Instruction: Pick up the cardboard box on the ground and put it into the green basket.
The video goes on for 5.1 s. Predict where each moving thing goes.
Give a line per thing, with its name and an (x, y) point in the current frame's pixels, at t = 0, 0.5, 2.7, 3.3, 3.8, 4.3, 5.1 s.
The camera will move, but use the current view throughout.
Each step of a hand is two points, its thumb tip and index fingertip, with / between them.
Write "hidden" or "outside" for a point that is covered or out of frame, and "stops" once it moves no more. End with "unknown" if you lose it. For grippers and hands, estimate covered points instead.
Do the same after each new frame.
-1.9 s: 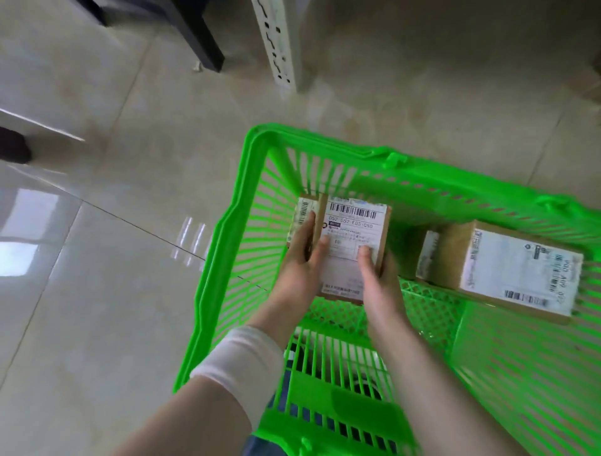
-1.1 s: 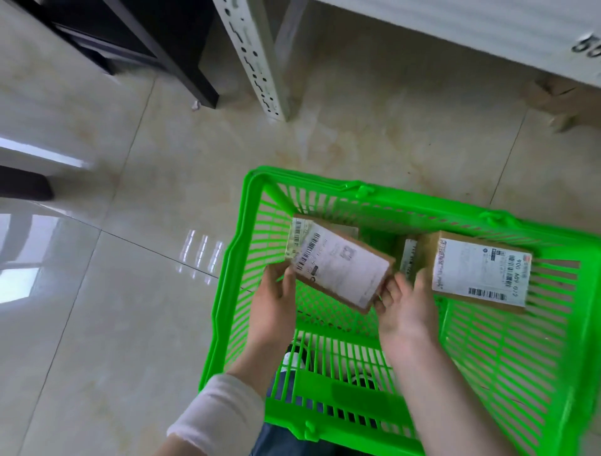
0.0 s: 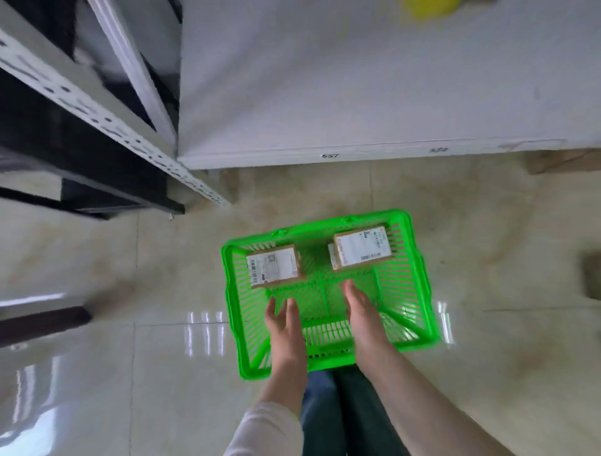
left hand: (291, 301)/(274, 293) outside outside outside outside outside unknown
right hand: (343, 281)/(339, 280) outside outside outside outside outside unknown

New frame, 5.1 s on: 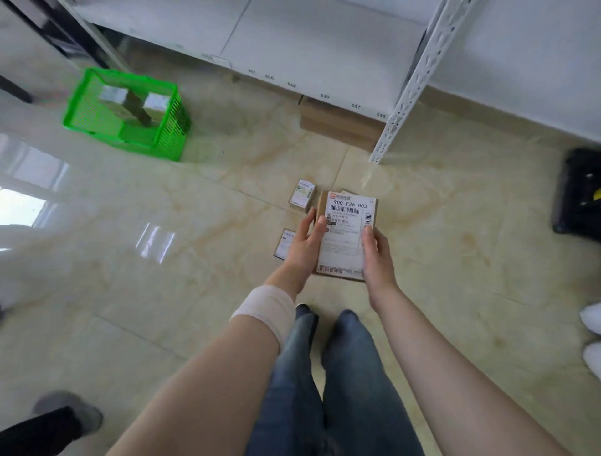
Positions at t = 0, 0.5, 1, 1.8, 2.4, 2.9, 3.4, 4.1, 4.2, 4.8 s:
cardboard box labelled 900 F26 003: (346, 235) (266, 272) (69, 266) outside outside outside (115, 108) (144, 134) (145, 134) (138, 128)
left hand: (327, 218)/(319, 211) (237, 263)/(235, 250) (28, 261)/(45, 247) outside outside outside (104, 103)/(111, 104) (142, 124)/(143, 128) (142, 125)/(144, 127) (132, 122)/(133, 125)
right hand: (365, 229)/(362, 226) (279, 259)/(282, 254) (77, 253)/(100, 245) outside outside outside/(5, 46) (121, 103)/(127, 110) (147, 129)/(155, 135) (147, 129)/(155, 134) (138, 119)/(157, 131)

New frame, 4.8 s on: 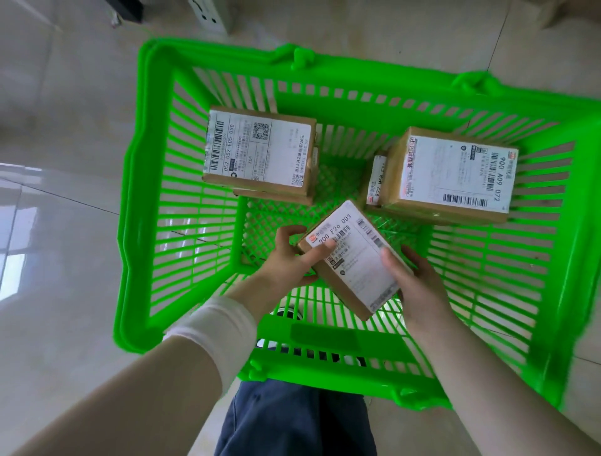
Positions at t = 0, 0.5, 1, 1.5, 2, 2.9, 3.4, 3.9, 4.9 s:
cardboard box labelled 900 F26 003: (353, 260) (305, 268) (270, 261) (261, 257) stops
left hand: (331, 242)/(309, 233) (272, 264)/(266, 259) (228, 264)/(225, 258) (243, 279)/(231, 271) unknown
right hand: (374, 246)/(389, 244) (338, 258)/(327, 269) (296, 254)/(296, 251) (290, 273)/(330, 262) unknown

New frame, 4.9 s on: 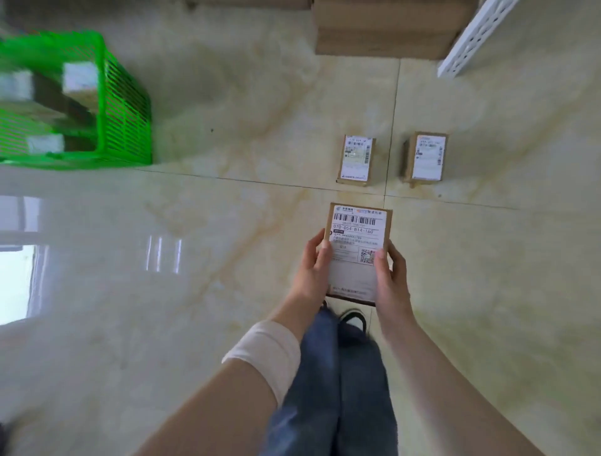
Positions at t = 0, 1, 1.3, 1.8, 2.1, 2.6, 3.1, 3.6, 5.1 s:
cardboard box with QR code label: (357, 254) outside outside outside outside outside (44, 121) (34, 116) outside
left hand: (325, 241)/(328, 232) outside outside outside outside outside (52, 112)/(61, 118) (42, 105)/(62, 120) outside
right hand: (377, 249)/(379, 240) outside outside outside outside outside/(23, 83) (65, 129)/(80, 123) (58, 121)/(81, 119) (24, 139)/(54, 135)

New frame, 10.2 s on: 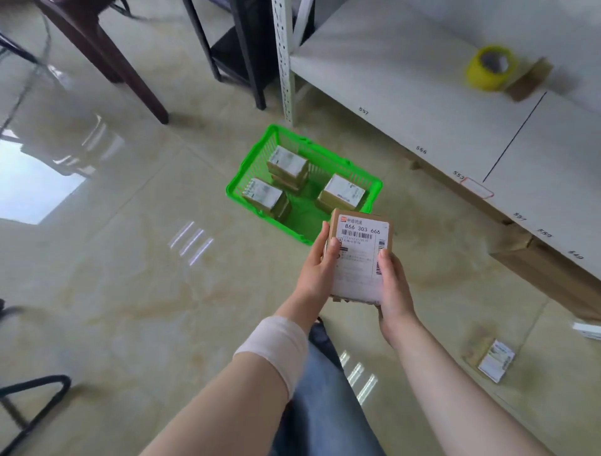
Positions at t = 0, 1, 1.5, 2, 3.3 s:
cardboard box labelled 866 303 666: (361, 257) (313, 214) (314, 215) (314, 215) (321, 223)
left hand: (337, 238)/(328, 221) (309, 201)/(307, 195) (315, 192)/(306, 189) (311, 194)/(308, 199) (313, 215)/(305, 217)
right hand: (377, 250)/(368, 248) (320, 212)/(324, 212) (320, 210)/(320, 209) (326, 217)/(332, 225) (331, 218)/(333, 231)

